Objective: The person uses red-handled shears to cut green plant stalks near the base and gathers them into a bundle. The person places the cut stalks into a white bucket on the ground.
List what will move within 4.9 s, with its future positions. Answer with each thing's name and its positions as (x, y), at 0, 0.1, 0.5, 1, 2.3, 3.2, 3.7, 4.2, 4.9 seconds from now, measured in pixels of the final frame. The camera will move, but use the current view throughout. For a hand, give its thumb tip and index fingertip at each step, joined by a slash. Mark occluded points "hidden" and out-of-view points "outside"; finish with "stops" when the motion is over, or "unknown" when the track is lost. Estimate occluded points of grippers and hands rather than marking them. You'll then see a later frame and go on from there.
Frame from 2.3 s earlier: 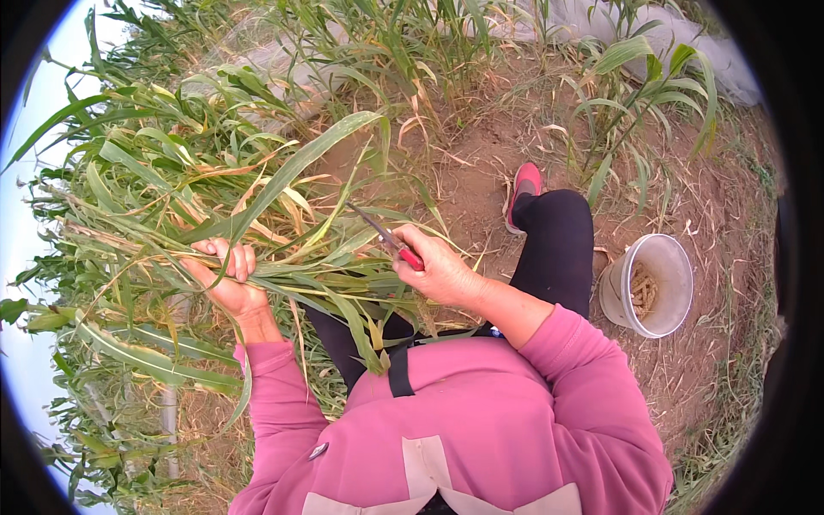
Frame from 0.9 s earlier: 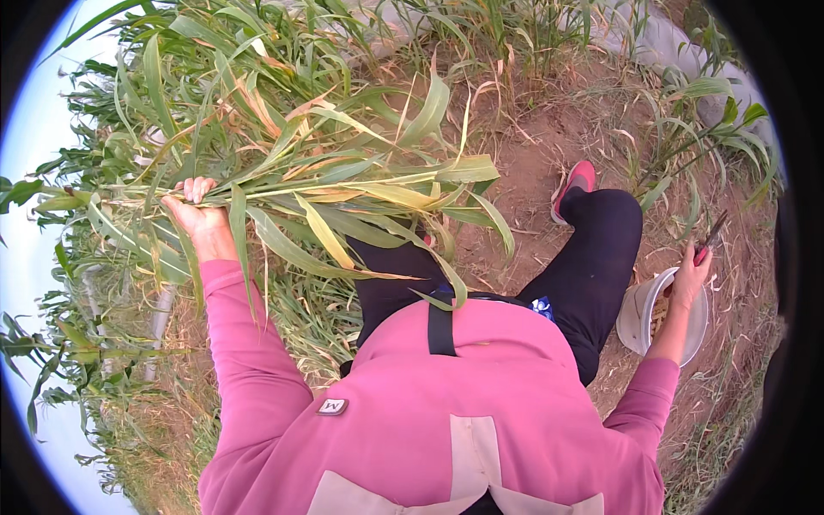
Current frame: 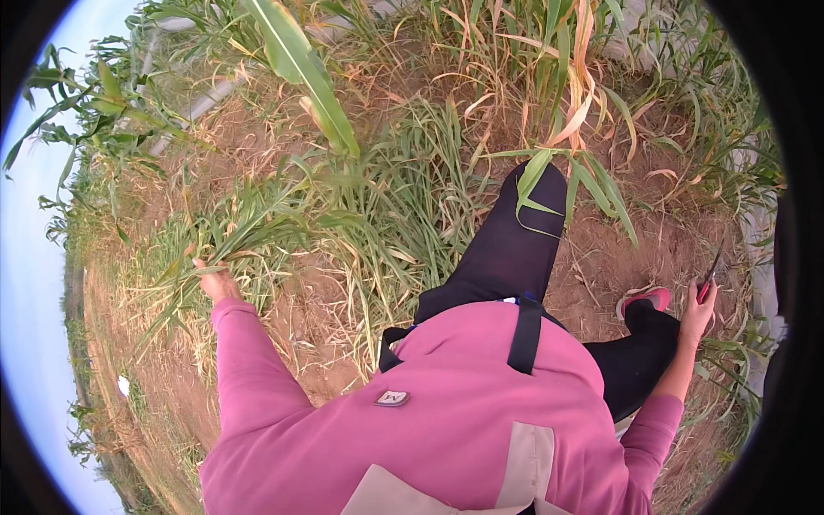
red-handled shears: (707, 282) (703, 277) (702, 282) (676, 288) (623, 275) (641, 394) (641, 354) stops
bundle of leafy green stalks: (232, 242) (230, 217) (229, 247) (229, 247) hidden hidden hidden hidden hidden
leafy green plant stalk: (736, 360) (736, 360) (736, 360) (736, 360) (736, 360) (736, 372) (703, 260) (687, 239) (629, 225)
left hand: (193, 262)/(203, 260) (184, 249)/(196, 247) (321, 252)/(318, 258) (459, 191)/(463, 189) (613, 282)/(610, 264) (731, 382)/(731, 369) (716, 249)/(712, 263) (697, 228)/(695, 239) (640, 215)/(638, 222)
right hand: (694, 282)/(703, 277) (690, 279)/(701, 274) (689, 282)/(696, 277) (677, 278)/(672, 271) (609, 299)/(603, 281) (636, 387)/(631, 393) (643, 351)/(632, 347) (646, 343)/(637, 342) (642, 344)/(633, 344)

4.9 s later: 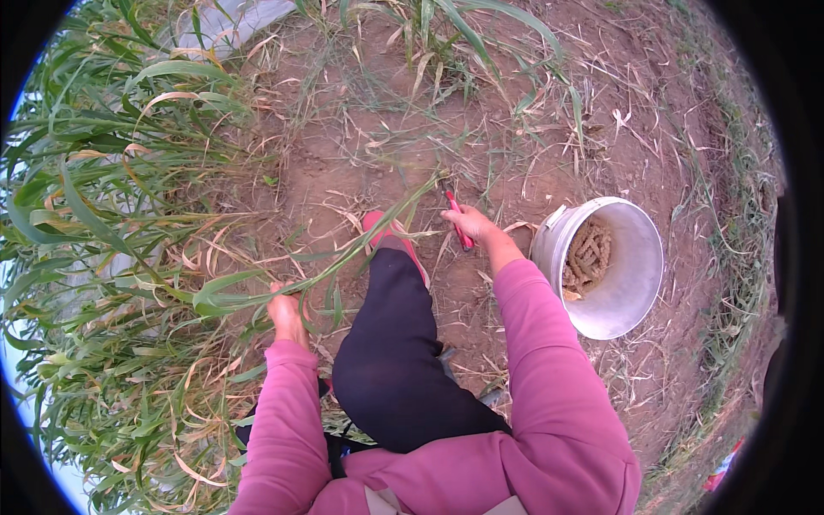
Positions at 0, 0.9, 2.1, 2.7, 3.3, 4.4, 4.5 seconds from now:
red-handled shears: (452, 202) (500, 162) (266, 272) (470, 141) (469, 171) (447, 262) (346, 265)
leafy green plant stalk: (290, 290) (254, 330) (251, 304) (248, 371) (245, 369) (219, 395) (207, 410)
left hand: (273, 282)/(281, 284) (229, 324)/(241, 327) (284, 281)/(289, 270) (226, 365)/(235, 363) (221, 360)/(228, 356) (205, 374)/(213, 361) (204, 381)/(205, 366)
right hand: (444, 214)/(448, 217) (483, 174)/(499, 168) (293, 291)/(288, 267) (491, 156)/(487, 144) (481, 188)/(486, 184) (449, 304)/(456, 281) (358, 310)/(365, 279)

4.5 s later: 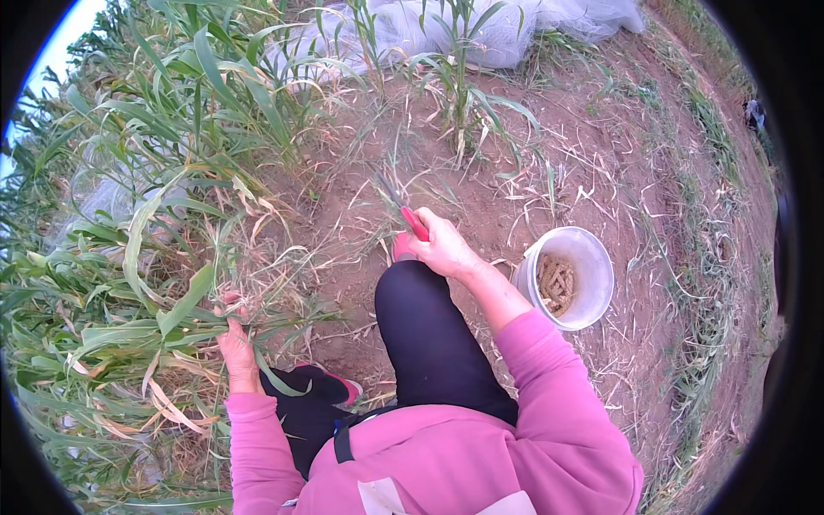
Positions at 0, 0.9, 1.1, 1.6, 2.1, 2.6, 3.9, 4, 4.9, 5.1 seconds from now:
red-handled shears: (407, 215) (252, 337) (261, 342) (289, 316) (278, 302) (306, 276) (316, 285) stops
leafy green plant stalk: (225, 328) (217, 365) (204, 377) (266, 341) (153, 440) outside hidden hidden hidden hidden
left hand: (225, 312)/(229, 302) (244, 351)/(244, 343) (222, 355)/(227, 347) (283, 345)/(287, 335) (156, 438)/(168, 432) outside unknown
right hand: (408, 246)/(413, 231) (275, 361)/(270, 347) (286, 355)/(282, 342) (273, 333)/(269, 329) (281, 319)/(284, 318) (300, 289)/(311, 294) (310, 305)/(318, 301) stops

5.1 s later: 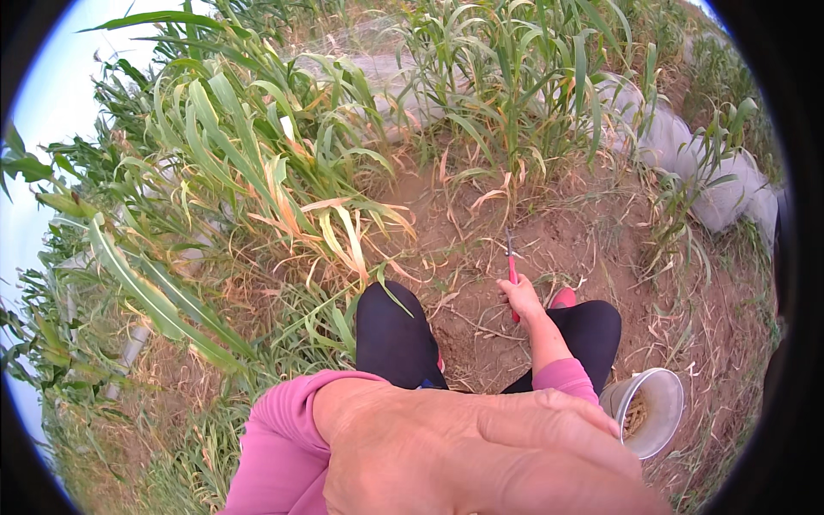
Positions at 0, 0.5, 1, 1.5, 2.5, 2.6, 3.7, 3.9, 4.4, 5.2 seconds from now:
red-handled shears: (511, 264) (510, 267) (447, 298) (435, 304) (512, 213) (517, 213) (501, 196) (505, 193) (494, 236) (497, 259)
left hand: outside (477, 265)/(485, 258) (457, 315)/(452, 298) (451, 319)/(440, 303) (390, 347)/(388, 345) (392, 346)/(389, 344) (415, 301)/(410, 299) (473, 291)/(478, 280) (444, 279)/(441, 282) (457, 256)/(462, 253)
right hand: (498, 280)/(504, 282) (499, 279)/(502, 282) (444, 321)/(445, 303) (429, 340)/(426, 317) (507, 214)/(493, 221) (515, 214)/(500, 222) (494, 204)/(505, 209) (495, 214)/(506, 218) (494, 245)/(502, 240) (494, 265)/(504, 266)

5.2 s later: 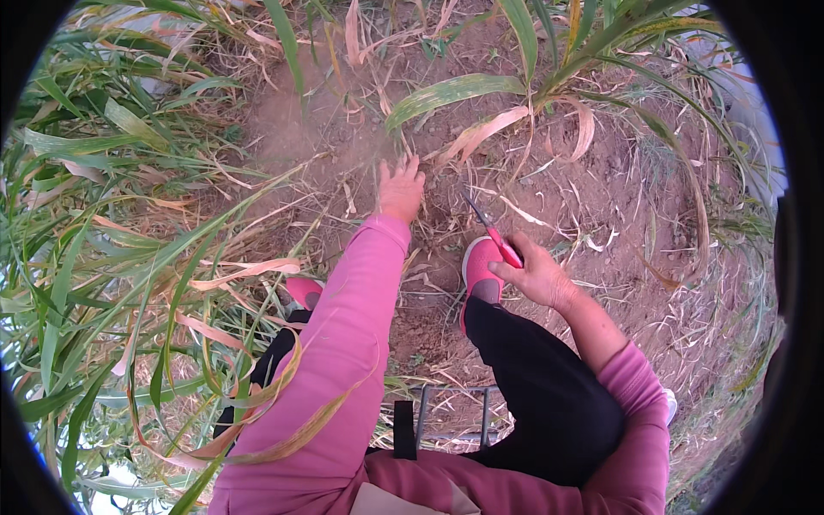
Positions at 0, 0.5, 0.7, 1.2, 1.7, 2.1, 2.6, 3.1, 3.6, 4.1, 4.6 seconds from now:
red-handled shears: (496, 238) (529, 210) (561, 231) (486, 425) (440, 464) (587, 337) (480, 328) (375, 260) (365, 163) (350, 158) (372, 150)
thin dry stalk: (393, 122) (397, 319) (485, 373) (379, 498) outside (434, 510) hidden hidden hidden hidden hidden
bundle of green and yellowed stalks: hidden hidden hidden hidden hidden hidden hidden hidden (107, 280) (167, 283) (162, 274)
left hand: (412, 188)/(419, 174) (459, 321)/(456, 316) (459, 333)/(457, 327) (372, 361)/(388, 372) (380, 414)/(392, 418) (432, 414)/(425, 407) (308, 311)/(308, 281) (244, 197)/(252, 174) (178, 245)/(171, 236) (196, 281)/(190, 277) (188, 272)/(182, 269)
right hand: (492, 267)/(506, 244) (519, 242)/(531, 226) (549, 260)/(561, 242) (512, 451)/(552, 405) (465, 477)/(483, 445) (530, 404)/(541, 346) (448, 403)/(466, 347) (365, 343)/(395, 308) (397, 181)/(399, 145) (368, 151)/(364, 132) (404, 158)/(399, 139)

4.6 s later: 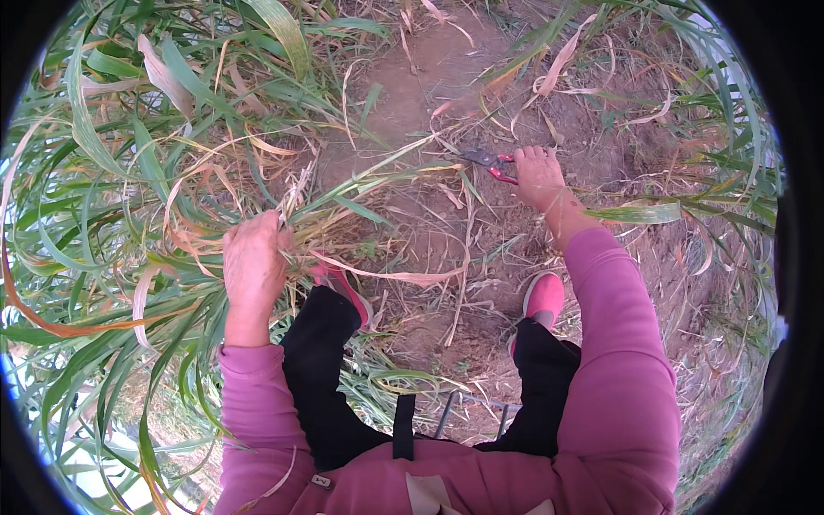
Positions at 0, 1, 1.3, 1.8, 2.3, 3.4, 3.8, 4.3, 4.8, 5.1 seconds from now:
red-handled shears: (493, 164) (446, 185) (451, 161) (422, 210) (466, 192) (416, 195) (416, 202) (412, 201) (431, 205) (403, 211)
bundle of green and yellowed stalks: (264, 234) (260, 233) (262, 236) (280, 243) (280, 240) (243, 257) (238, 265) (234, 264) (244, 282) (230, 275)
left hand: (285, 235)/(277, 229) (287, 221)/(274, 225) (294, 226)/(277, 231) (309, 227)/(304, 212) (296, 237)/(290, 229) (259, 254)/(248, 252) (258, 254)/(247, 250) (254, 249)/(241, 245) (269, 282)/(255, 278) (255, 266)/(245, 269)
right hand: (522, 183)/(522, 164) (467, 199)/(470, 170) (469, 182)/(478, 155) (436, 211)/(424, 181) (493, 196)/(488, 175) (441, 204)/(439, 179) (433, 210)/(439, 199) (438, 199)/(428, 178) (444, 206)/(445, 196) (430, 212)/(424, 192)

